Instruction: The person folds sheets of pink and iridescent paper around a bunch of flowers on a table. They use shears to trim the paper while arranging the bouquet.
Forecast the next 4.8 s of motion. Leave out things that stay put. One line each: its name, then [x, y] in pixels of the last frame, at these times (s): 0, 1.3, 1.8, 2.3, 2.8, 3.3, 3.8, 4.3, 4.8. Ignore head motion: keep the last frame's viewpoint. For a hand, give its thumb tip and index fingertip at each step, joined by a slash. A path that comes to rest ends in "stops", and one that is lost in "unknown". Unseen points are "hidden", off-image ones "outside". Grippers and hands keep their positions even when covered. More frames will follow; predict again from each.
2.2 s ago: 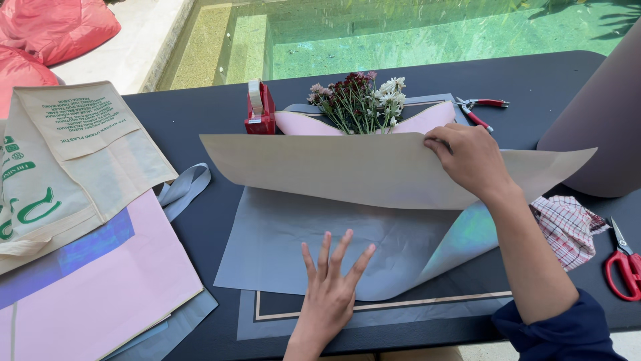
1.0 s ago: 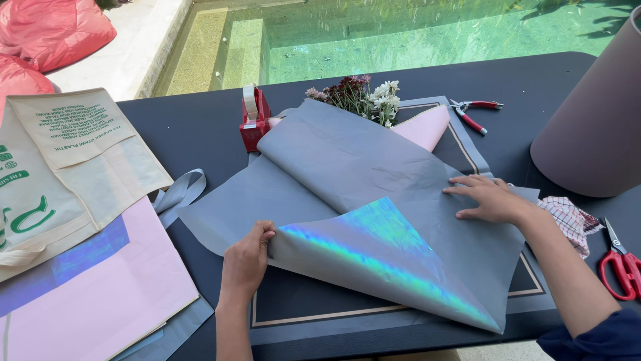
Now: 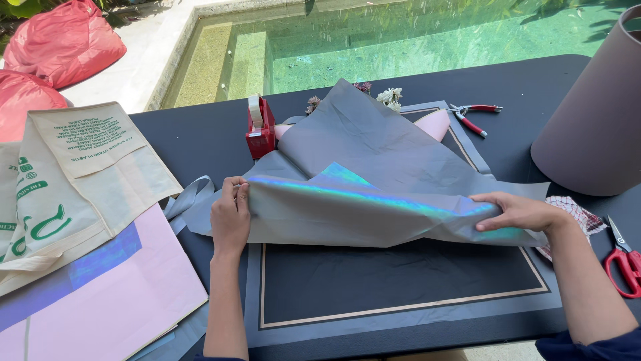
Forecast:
iridescent wrapping sheet with grey back: [361, 186] [369, 204] [371, 204] [372, 203] [376, 201] [375, 200] [370, 201] [370, 206] [372, 210]
left hand: [242, 185]/[245, 187] [226, 247]/[215, 258] [314, 248]/[310, 223] [355, 267]/[371, 245] [361, 265]/[378, 252] [312, 227]/[310, 209] [236, 232]/[230, 238] [234, 238]/[230, 241] [234, 231]/[227, 240]
right hand: [475, 228]/[457, 215] [496, 217]/[511, 227] [495, 223]/[508, 229] [495, 226]/[483, 206] [403, 256]/[398, 242] [454, 197]/[459, 183] [487, 207]/[488, 212] [482, 206]/[484, 208] [486, 203]/[487, 204]

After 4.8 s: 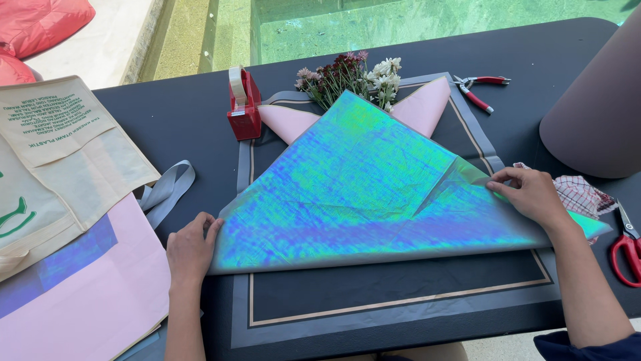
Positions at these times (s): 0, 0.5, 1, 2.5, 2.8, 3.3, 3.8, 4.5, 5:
iridescent wrapping sheet with grey back: [369, 196] [369, 198] [367, 188] [368, 165] [367, 163] [376, 160] stops
left hand: [219, 221]/[212, 230] [218, 221]/[215, 228] [222, 209]/[212, 219] [235, 186]/[227, 196] [336, 174]/[329, 157] [383, 202]/[377, 167] [382, 199]/[380, 170] [384, 197]/[383, 169] [390, 199]/[378, 167]
right hand: [490, 186]/[490, 187] [495, 183]/[495, 189] [490, 160]/[495, 168] [477, 144]/[483, 154] [470, 143]/[480, 154] [380, 196]/[375, 171] [397, 199]/[399, 174] [399, 202]/[409, 183] [443, 104]/[446, 93]

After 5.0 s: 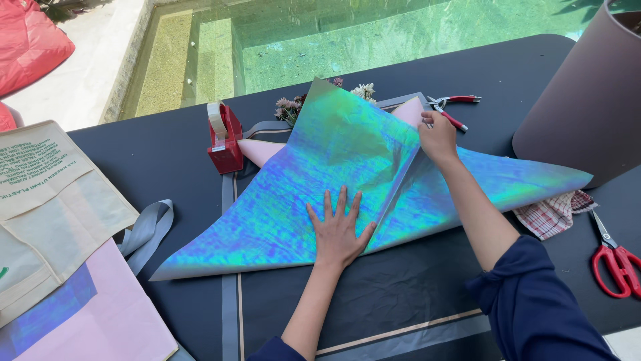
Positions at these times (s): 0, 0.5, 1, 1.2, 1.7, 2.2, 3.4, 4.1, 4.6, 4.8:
iridescent wrapping sheet with grey back: [356, 186] [355, 193] [354, 195] [355, 199] [352, 200] [351, 205] [351, 207] [348, 206] [361, 198] [365, 197]
left hand: [374, 224]/[361, 193] [379, 232]/[366, 196] [382, 238]/[368, 201] [381, 241]/[367, 205] [367, 221]/[346, 192] [369, 223]/[345, 191] [375, 227]/[361, 193] [383, 217]/[366, 186] [424, 198]/[417, 171] [429, 196]/[424, 171]
right hand: [419, 125]/[421, 114] [414, 118]/[433, 105] [397, 146]/[404, 124] [393, 158]/[401, 138] [355, 189]/[351, 171] [414, 130]/[437, 118] [396, 168]/[401, 149] [418, 162]/[419, 152] [458, 138]/[467, 119] [449, 135]/[458, 121]

